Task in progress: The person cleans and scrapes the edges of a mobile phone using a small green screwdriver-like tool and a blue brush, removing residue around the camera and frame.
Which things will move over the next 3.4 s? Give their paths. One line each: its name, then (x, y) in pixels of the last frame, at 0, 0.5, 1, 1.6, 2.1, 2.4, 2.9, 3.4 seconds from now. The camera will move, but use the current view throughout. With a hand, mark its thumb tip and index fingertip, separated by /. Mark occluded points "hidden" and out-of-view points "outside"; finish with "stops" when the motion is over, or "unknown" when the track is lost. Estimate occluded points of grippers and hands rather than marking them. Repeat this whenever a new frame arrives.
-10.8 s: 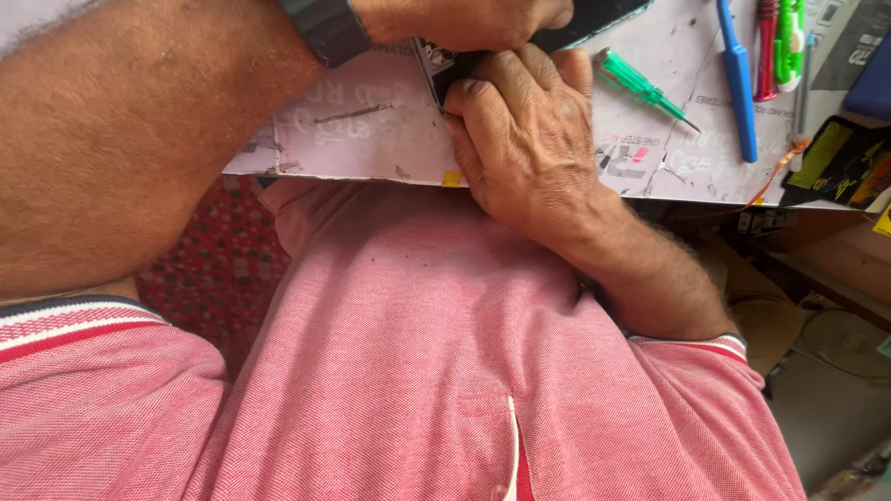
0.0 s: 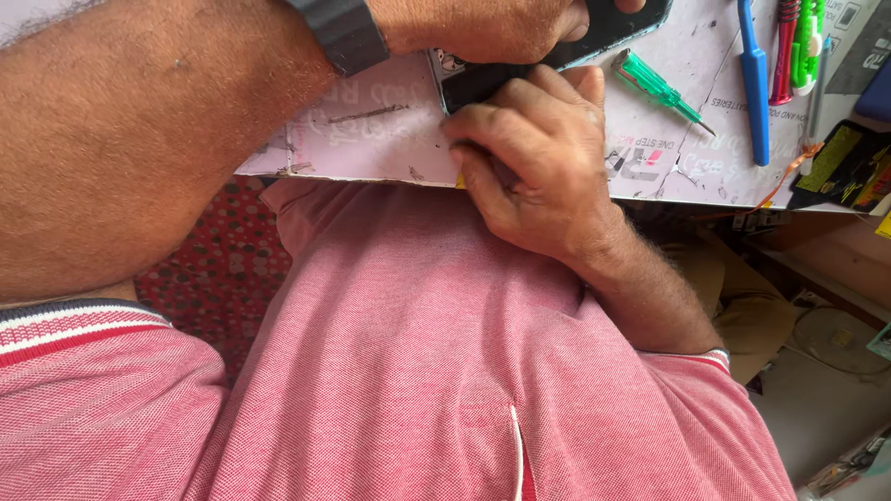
black phone with blue frame: hidden hidden (573, 45) (643, 1) outside outside outside outside
right hand: (462, 150)/(463, 127) (466, 139)/(459, 124) (589, 131)/(623, 112) (651, 53)/(629, 81) (649, 44)/(631, 58) (660, 46)/(633, 48) (657, 61)/(634, 74) (664, 58)/(647, 80)

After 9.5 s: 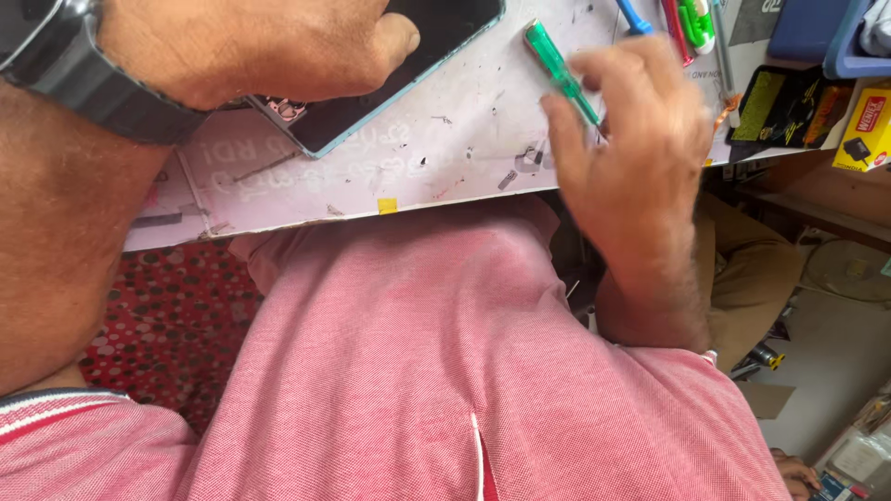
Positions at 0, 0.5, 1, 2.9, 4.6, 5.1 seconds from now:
small green screwdriver: (568, 84) (598, 60) (514, 156) (497, 81) (444, 143) (520, 76)
right hand: (538, 111)/(561, 87) (556, 65)/(601, 24) (510, 124)/(482, 110) (497, 62)/(478, 32) (451, 129)/(415, 79) (502, 83)/(469, 43)

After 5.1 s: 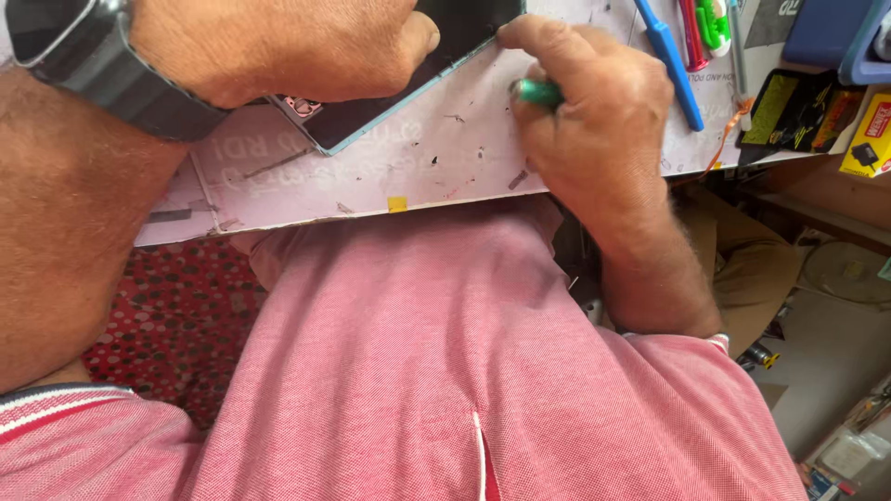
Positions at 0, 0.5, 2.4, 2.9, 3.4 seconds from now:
small green screwdriver: (540, 93) (652, 106) (521, 155) (515, 154) (534, 152)
right hand: (517, 93)/(485, 54) (598, 82)/(582, 85) (501, 145)/(492, 121) (497, 140)/(490, 120) (510, 130)/(505, 112)

